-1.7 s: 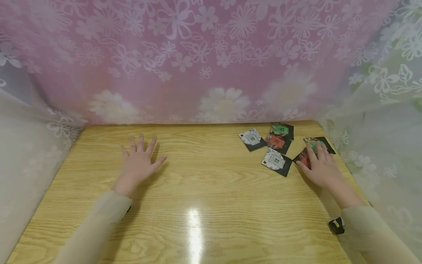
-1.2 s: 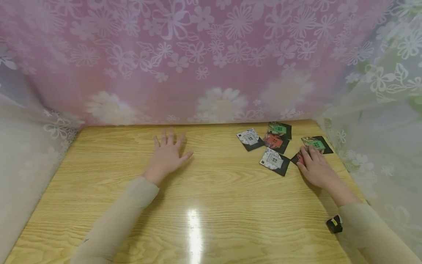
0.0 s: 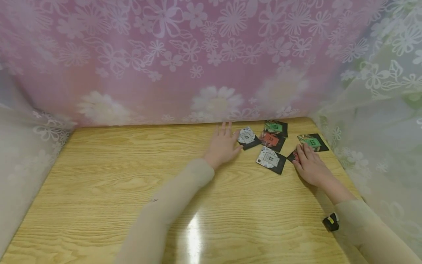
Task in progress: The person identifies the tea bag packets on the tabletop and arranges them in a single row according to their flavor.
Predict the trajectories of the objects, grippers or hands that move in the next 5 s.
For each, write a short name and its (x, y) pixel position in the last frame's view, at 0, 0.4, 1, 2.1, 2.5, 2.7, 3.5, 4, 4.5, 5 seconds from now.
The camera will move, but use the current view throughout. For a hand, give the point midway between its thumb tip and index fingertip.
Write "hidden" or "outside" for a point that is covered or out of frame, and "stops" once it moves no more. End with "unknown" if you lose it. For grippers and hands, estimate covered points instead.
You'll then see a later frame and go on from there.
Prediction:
white and black tea packet: (248, 138) (249, 138) (248, 137) (225, 140) (213, 143) (206, 143) (169, 146) (146, 149) (133, 149) (130, 150)
left hand: (245, 137) (255, 136) (256, 139) (233, 140) (220, 141) (212, 142) (177, 146) (154, 148) (140, 149) (136, 150)

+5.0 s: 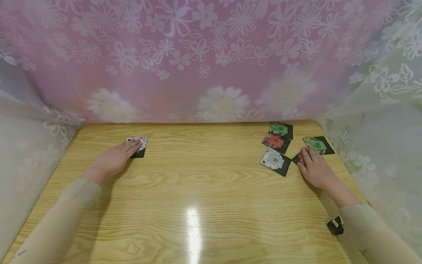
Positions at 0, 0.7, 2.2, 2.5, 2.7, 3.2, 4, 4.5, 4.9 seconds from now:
white and black tea packet: (276, 162) (276, 162) (276, 162) (276, 162) (276, 162) (277, 162) (274, 162) (267, 163) (260, 162)
left hand: (142, 148) (155, 148) unknown

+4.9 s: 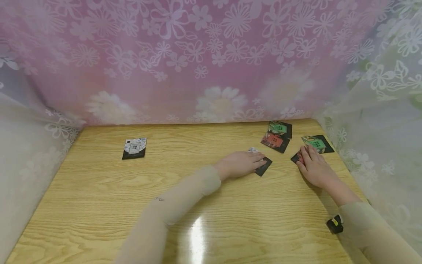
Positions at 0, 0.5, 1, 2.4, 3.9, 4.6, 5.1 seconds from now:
white and black tea packet: (258, 161) (240, 160) (217, 157) (180, 151) (172, 146) stops
left hand: (265, 164) (248, 165) (225, 159) (189, 152) (181, 149) (183, 152) (180, 149)

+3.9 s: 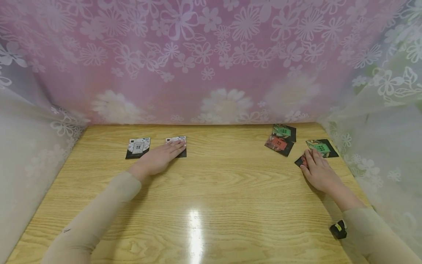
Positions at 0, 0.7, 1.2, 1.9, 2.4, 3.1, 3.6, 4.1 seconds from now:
red and black tea packet: (307, 161) (307, 161) (307, 161) (307, 161) (304, 162) (284, 167) (263, 168) (243, 158)

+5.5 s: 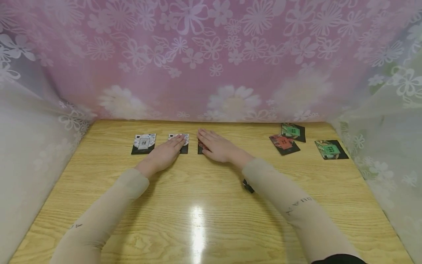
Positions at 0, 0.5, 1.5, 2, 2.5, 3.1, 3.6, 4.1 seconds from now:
red and black tea packet: (285, 144) (285, 144) (285, 144) (284, 144) (284, 144) (281, 146) (270, 147) (259, 146)
right hand: (204, 142) (209, 144) (220, 135) (259, 131) (281, 140) (278, 143) (268, 144) (257, 143)

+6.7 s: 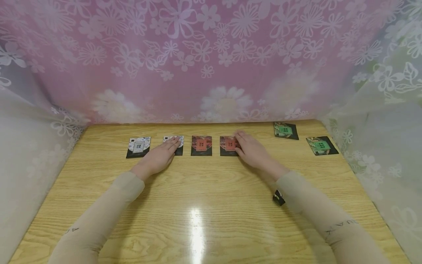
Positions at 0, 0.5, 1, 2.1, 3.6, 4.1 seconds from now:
green and black tea packet: (286, 131) (286, 131) (286, 130) (283, 134) (267, 147) (263, 148)
right hand: (240, 140) (267, 135) (285, 132) (287, 135) (271, 148) (264, 149)

